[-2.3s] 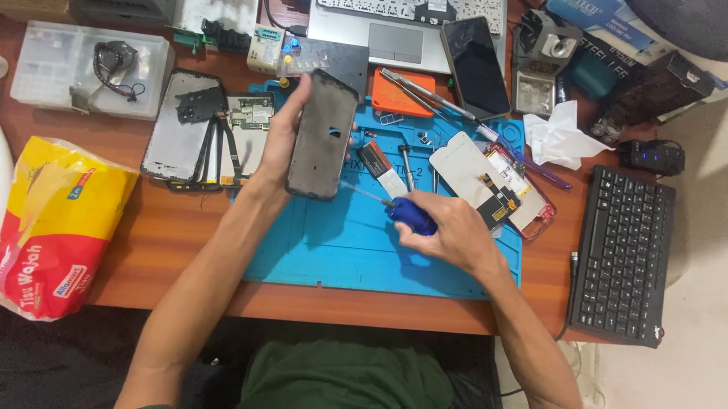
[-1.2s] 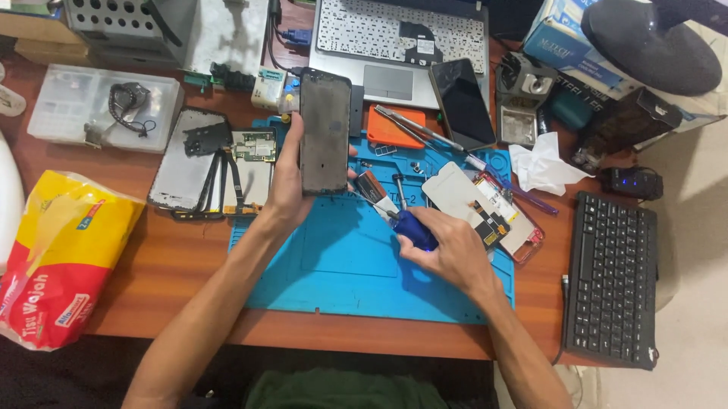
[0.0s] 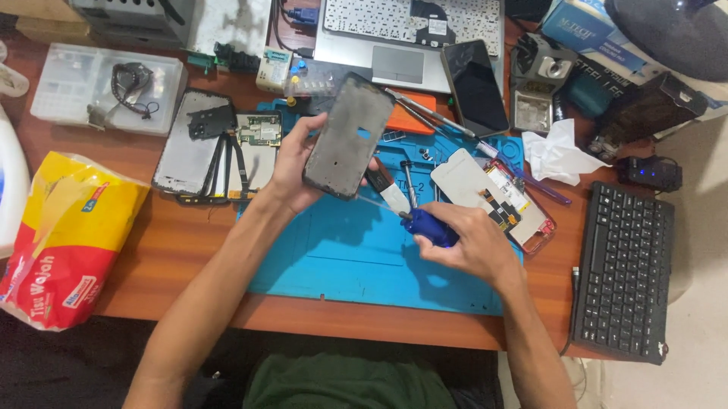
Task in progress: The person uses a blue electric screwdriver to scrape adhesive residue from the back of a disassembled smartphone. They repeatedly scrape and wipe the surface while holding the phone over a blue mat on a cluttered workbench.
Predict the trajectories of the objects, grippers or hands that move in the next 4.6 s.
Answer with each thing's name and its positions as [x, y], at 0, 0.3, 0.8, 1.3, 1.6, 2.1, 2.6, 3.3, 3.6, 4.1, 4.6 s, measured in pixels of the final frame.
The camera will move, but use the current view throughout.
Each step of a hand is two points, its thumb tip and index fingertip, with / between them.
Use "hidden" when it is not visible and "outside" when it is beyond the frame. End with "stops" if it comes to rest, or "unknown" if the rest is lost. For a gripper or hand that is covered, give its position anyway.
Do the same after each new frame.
gray smartphone frame: [349, 136] [361, 165] [361, 169] [362, 155] [366, 161] [378, 171] [379, 165] [347, 131] [317, 111] [325, 122] [322, 116]
blue electric screwdriver: [428, 227] [418, 238] [413, 242] [428, 216] [423, 217] [415, 221] [415, 219] [423, 208] [423, 207] [434, 201] [434, 202]
left hand: [328, 107]/[364, 131] [359, 133]/[382, 159] [360, 138]/[380, 166] [349, 126]/[382, 151] [342, 121]/[384, 141] [356, 134]/[394, 149] [360, 123]/[390, 142] [345, 130]/[357, 114] [356, 141]/[345, 89] [339, 122]/[344, 95] [321, 98]/[346, 85]
right hand: [411, 236]/[418, 216] [405, 251]/[407, 225] [397, 258]/[402, 234] [410, 227]/[420, 201] [406, 226]/[418, 204] [396, 231]/[410, 206] [398, 229]/[408, 204] [404, 214]/[418, 190] [403, 214]/[420, 189] [412, 205]/[429, 185] [412, 205]/[431, 186]

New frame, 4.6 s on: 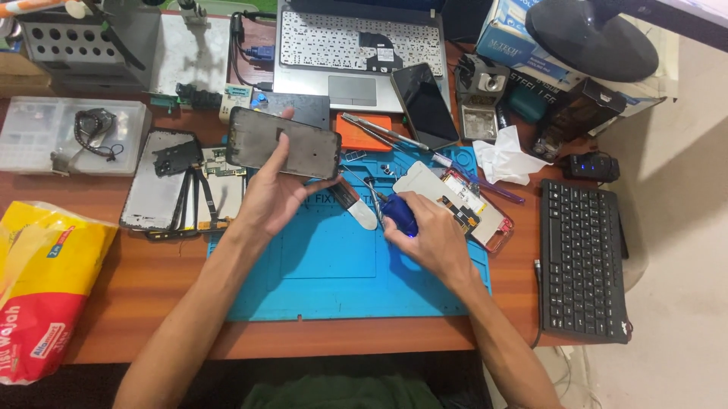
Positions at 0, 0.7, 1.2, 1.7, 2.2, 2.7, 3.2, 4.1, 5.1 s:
gray smartphone frame: [283, 144] [288, 144] [282, 139] [287, 142] [289, 146] [299, 153] [300, 157] [295, 155] [294, 156]
blue electric screwdriver: [399, 215] [402, 217] [409, 213] [398, 222] [390, 225] [384, 228] stops
left hand: [280, 128]/[305, 115] [311, 150]/[305, 117] [303, 151]/[299, 120] [309, 145]/[307, 111] [310, 146]/[303, 113] [317, 157]/[315, 131] [320, 155]/[316, 127] [311, 154]/[304, 120] [307, 150]/[307, 123]
right hand: [379, 220]/[395, 200] [381, 223]/[396, 205] [388, 218]/[403, 201] [379, 229]/[391, 212] [371, 233]/[382, 218] [369, 236]/[377, 223] stops

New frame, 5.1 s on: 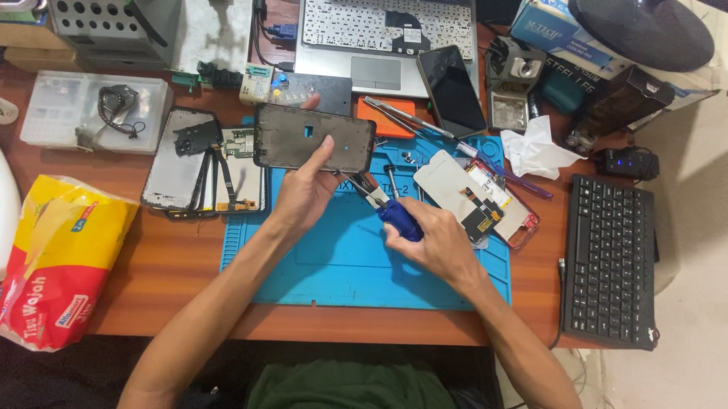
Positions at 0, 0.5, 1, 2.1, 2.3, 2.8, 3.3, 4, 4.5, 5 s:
gray smartphone frame: [314, 139] [314, 138] [311, 137] [328, 173] [326, 175] [323, 176] [320, 172] [319, 164] [317, 159] [314, 157]
blue electric screwdriver: [400, 219] [400, 219] [404, 218] [421, 204] [425, 205] [420, 209] [414, 215] [406, 222] [403, 227] [401, 228]
left hand: [327, 132]/[328, 104] [329, 133]/[329, 104] [326, 138]/[325, 112] [317, 131]/[353, 162] [322, 130]/[354, 165] [323, 125]/[345, 169] [320, 125]/[343, 163] [317, 119]/[341, 136] [304, 113]/[329, 128] [298, 113]/[327, 129]
right hand: [384, 228]/[394, 208] [383, 226]/[393, 208] [386, 224]/[396, 208] [403, 212]/[418, 189] [406, 211]/[421, 192] [402, 214]/[416, 198] [394, 223]/[407, 204] [386, 231]/[399, 212] [382, 237]/[394, 216] [384, 240]/[394, 219]

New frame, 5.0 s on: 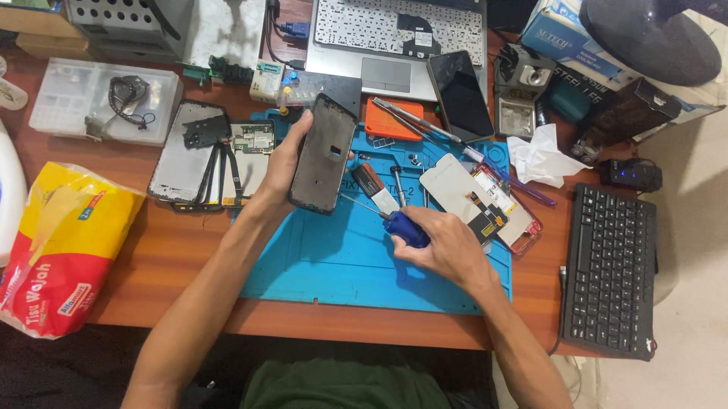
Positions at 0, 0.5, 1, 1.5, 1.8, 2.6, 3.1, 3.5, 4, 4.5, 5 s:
gray smartphone frame: [323, 153] [321, 152] [317, 148] [316, 137] [314, 137] [308, 139] [328, 153] [365, 207] [374, 153] [322, 139] [310, 133]
blue electric screwdriver: [406, 228] [406, 230] [405, 229] [411, 224] [408, 227] [402, 232] [403, 230] [434, 224] [434, 226] [422, 231] [405, 224]
left hand: [310, 109]/[337, 126] [303, 105]/[340, 127] [299, 98]/[332, 116] [284, 102]/[337, 111] [272, 102]/[339, 110] [264, 117]/[326, 108] [295, 118]/[345, 122] [371, 169]/[395, 177] [368, 189]/[377, 142] [323, 129]/[358, 144] [269, 115]/[338, 124]
right hand: [388, 240]/[399, 219] [388, 242]/[397, 219] [389, 242]/[396, 216] [394, 234]/[403, 208] [390, 238]/[400, 212] [387, 243]/[394, 217] [389, 241]/[394, 216] [426, 216]/[414, 205] [430, 208]/[412, 205] [409, 224]/[400, 220] [390, 233]/[397, 210]

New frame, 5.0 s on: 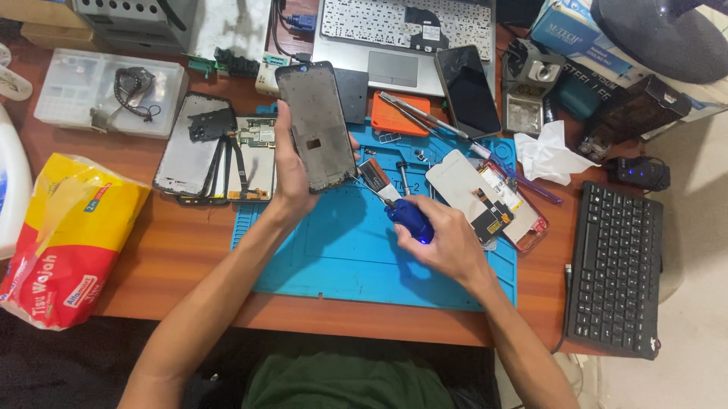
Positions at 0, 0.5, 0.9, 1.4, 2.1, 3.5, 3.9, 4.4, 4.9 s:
gray smartphone frame: [316, 126] [317, 127] [315, 127] [317, 129] [317, 131] [302, 129] [300, 131] [310, 129] [342, 155]
blue electric screwdriver: [411, 219] [416, 216] [415, 218] [410, 224] [404, 228] [400, 227] [401, 229] [408, 222] [424, 209]
left hand: [275, 108]/[345, 118] [278, 108]/[345, 117] [274, 105]/[341, 117] [277, 109]/[343, 121] [277, 113]/[341, 118] [263, 131]/[320, 109] [260, 129]/[317, 110] [271, 118]/[332, 112] [335, 119]/[363, 139]
right hand: [395, 228]/[403, 205] [398, 224]/[408, 205] [398, 226]/[407, 210] [393, 234]/[402, 217] [388, 239]/[396, 220] [387, 238]/[390, 220] [387, 239]/[392, 220] [393, 232]/[400, 209] [407, 215]/[421, 196]

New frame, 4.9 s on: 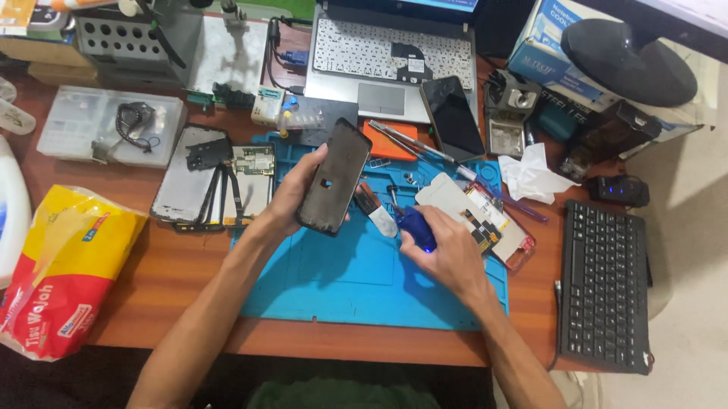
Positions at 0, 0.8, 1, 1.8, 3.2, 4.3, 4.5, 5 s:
gray smartphone frame: [334, 177] [329, 179] [328, 179] [328, 180] [327, 181] [326, 174] [323, 169] [322, 166]
blue electric screwdriver: [415, 227] [415, 232] [416, 232] [417, 229] [426, 224] [405, 240] [398, 245] [398, 246]
left hand: [328, 144]/[355, 162] [328, 144]/[353, 166] [329, 143]/[352, 166] [328, 143]/[352, 170] [328, 141]/[352, 169] [321, 139]/[348, 162] [314, 131]/[340, 155] [307, 130]/[337, 154]
right hand: [399, 234]/[412, 215] [394, 238]/[409, 221] [395, 239]/[409, 221] [399, 236]/[413, 218] [410, 225]/[424, 213] [386, 250]/[397, 231] [383, 252]/[392, 232] [384, 255]/[391, 232]

